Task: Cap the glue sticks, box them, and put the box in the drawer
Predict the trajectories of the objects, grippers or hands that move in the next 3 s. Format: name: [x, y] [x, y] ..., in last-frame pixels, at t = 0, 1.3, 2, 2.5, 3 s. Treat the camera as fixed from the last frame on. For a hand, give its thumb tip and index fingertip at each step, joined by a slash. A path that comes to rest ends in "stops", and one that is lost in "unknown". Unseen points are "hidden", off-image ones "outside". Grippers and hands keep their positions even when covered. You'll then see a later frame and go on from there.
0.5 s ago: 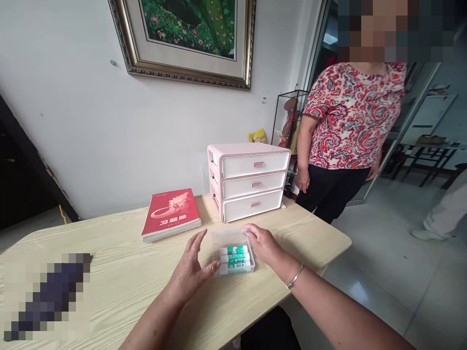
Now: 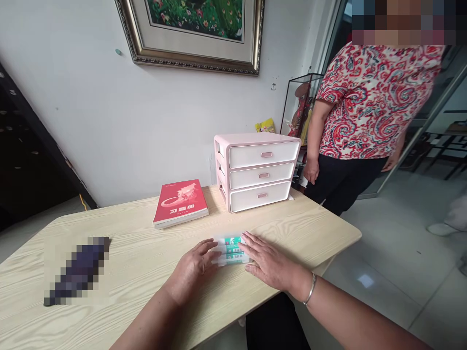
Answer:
clear plastic box: [232, 250] [236, 246] [236, 223] [262, 189] [265, 204]
white plastic drawer with pink handle: [261, 195] [261, 195] [260, 196] [272, 215] [273, 217]
left hand: [217, 264]/[220, 255] [222, 262]/[224, 244] [227, 239]/[229, 213] [260, 201]/[253, 183] [254, 211]/[260, 202]
right hand: [247, 269]/[239, 245] [249, 245]/[245, 236] [260, 193]/[258, 197] [274, 211]/[270, 216] [275, 212]/[270, 218]

